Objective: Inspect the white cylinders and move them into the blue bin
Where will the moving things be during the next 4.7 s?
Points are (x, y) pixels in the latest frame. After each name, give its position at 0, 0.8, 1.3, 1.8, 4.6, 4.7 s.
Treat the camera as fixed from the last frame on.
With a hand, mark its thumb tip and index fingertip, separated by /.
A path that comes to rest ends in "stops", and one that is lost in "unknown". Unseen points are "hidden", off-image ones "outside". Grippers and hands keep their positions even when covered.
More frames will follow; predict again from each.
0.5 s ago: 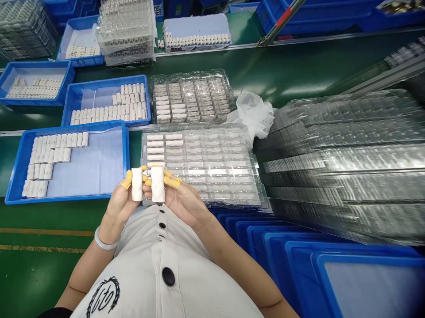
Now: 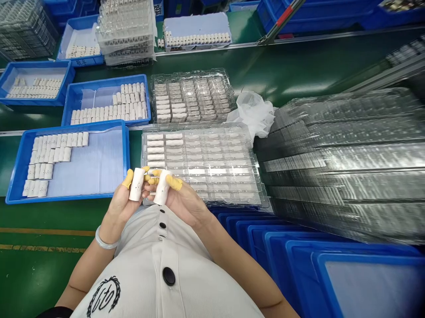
white cylinder: (137, 184) (135, 184) (137, 183) (138, 184) (172, 155) (172, 154)
white cylinder: (162, 187) (156, 187) (157, 186) (157, 186) (170, 147) (171, 147)
right hand: (164, 175)/(156, 175) (158, 180)/(152, 172) (162, 172)/(152, 175) (158, 178)/(152, 174) (175, 160)/(173, 154) (175, 160)/(173, 154)

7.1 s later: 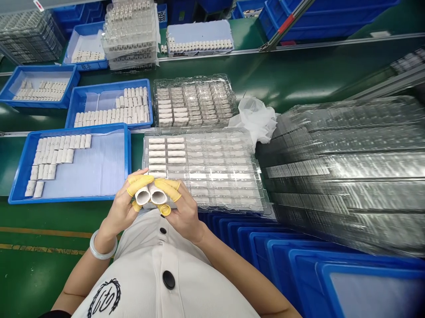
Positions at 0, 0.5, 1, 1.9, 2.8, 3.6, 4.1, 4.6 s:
white cylinder: (157, 195) (159, 199) (157, 202) (163, 191) (163, 188) (164, 190) (164, 195) (161, 194)
left hand: (145, 196)/(153, 179) (148, 199)/(154, 182) (146, 202)/(148, 185) (137, 185)/(147, 180) (135, 175)/(149, 174) (135, 176)/(145, 173) (134, 176)/(148, 182) (136, 177)/(147, 174)
right hand: (157, 199)/(154, 184) (158, 202)/(156, 187) (158, 205)/(155, 192) (162, 184)/(157, 185) (170, 175)/(151, 179) (165, 186)/(159, 181) (168, 179)/(156, 180) (166, 180)/(154, 177)

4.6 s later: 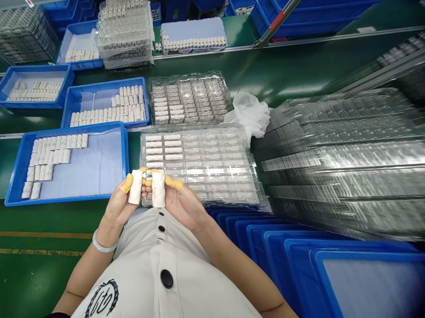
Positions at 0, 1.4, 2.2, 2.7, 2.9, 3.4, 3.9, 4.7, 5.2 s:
white cylinder: (135, 186) (138, 184) (139, 184) (151, 187) (155, 188) (168, 165) (169, 172) (171, 170) (176, 171)
white cylinder: (159, 189) (163, 192) (162, 185) (163, 188) (165, 188) (174, 162) stops
white cylinder: (27, 190) (27, 190) (27, 190) (27, 190) (27, 190) (27, 190) (27, 190) (32, 182) (57, 168)
white cylinder: (36, 190) (36, 190) (36, 190) (36, 190) (36, 190) (36, 190) (32, 184) (38, 182) (64, 171)
right hand: (163, 176)/(151, 173) (159, 181)/(157, 180) (163, 172)/(160, 169) (152, 186)/(155, 181) (156, 180)/(156, 179) (167, 164)/(166, 164) (175, 173)/(171, 166) (177, 173)/(174, 169) (159, 176)/(157, 166)

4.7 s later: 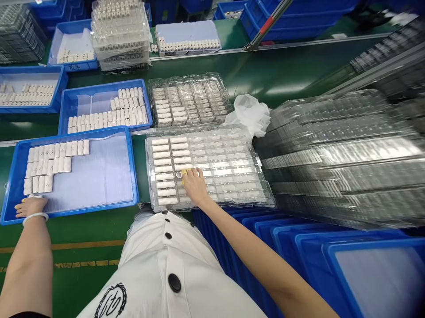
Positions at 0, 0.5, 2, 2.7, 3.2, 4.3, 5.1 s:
white cylinder: (31, 198) (62, 182) (184, 202) (172, 198) (169, 197) (168, 208) (173, 205)
white cylinder: (38, 197) (71, 185) (229, 207) (226, 212) (212, 211) (238, 242) (240, 225)
left hand: (60, 190)/(43, 189) (81, 181)/(75, 177) (177, 205)/(176, 188) (158, 189)/(164, 187) (153, 192)/(160, 189) (154, 190)/(168, 189) (159, 186)/(174, 188)
right hand: (187, 178)/(182, 173) (171, 183)/(168, 172) (184, 199)/(180, 184) (188, 186)/(183, 190) (182, 188)/(179, 191) (196, 190)/(177, 193) (195, 194)/(181, 191)

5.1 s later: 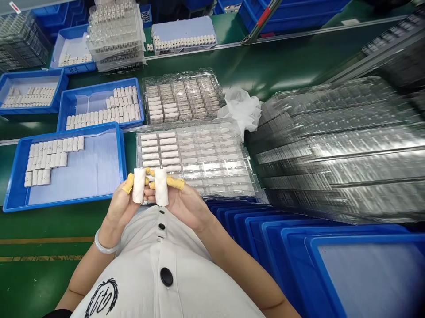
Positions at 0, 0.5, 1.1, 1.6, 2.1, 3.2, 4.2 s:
white cylinder: (139, 185) (140, 182) (141, 184) (138, 183) (138, 183) (154, 185) (167, 184)
white cylinder: (161, 186) (163, 183) (165, 186) (162, 184) (162, 183) (163, 186) (173, 175)
left hand: (134, 172)/(148, 175) (136, 172)/(147, 176) (135, 173)/(147, 173) (131, 171)/(148, 171) (132, 171)/(148, 171) (150, 178)/(153, 172) (76, 169)/(77, 169)
right hand: (163, 178)/(151, 175) (165, 170)/(152, 176) (162, 176)/(156, 176) (170, 167)/(153, 169) (168, 170)/(153, 167) (152, 183)/(154, 176) (173, 188)/(168, 184)

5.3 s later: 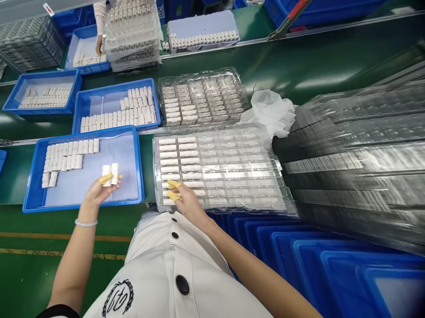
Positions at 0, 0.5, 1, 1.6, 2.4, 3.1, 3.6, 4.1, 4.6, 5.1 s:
white cylinder: (106, 175) (170, 194) (176, 199) (172, 202) (166, 193) (169, 198) (168, 191) (142, 106) hidden hidden
white cylinder: (115, 174) (184, 192) (190, 196) (189, 204) (188, 197) (187, 200) (188, 203) (200, 203) (205, 203) (203, 191)
left hand: (112, 176)/(116, 173) (171, 198)/(172, 185) (174, 203)/(180, 186) (168, 194)/(171, 187) (155, 189)/(165, 186) (160, 188)/(165, 189) (169, 181)/(168, 182) (147, 104)/(145, 107) unknown
right hand: (172, 193)/(166, 183) (179, 195)/(174, 182) (186, 198)/(183, 183) (186, 197)/(178, 190) (187, 184)/(180, 191) (184, 186)/(178, 190) (176, 195)/(175, 190) (200, 192)/(197, 194) (212, 198)/(205, 194) (208, 186)/(194, 189)

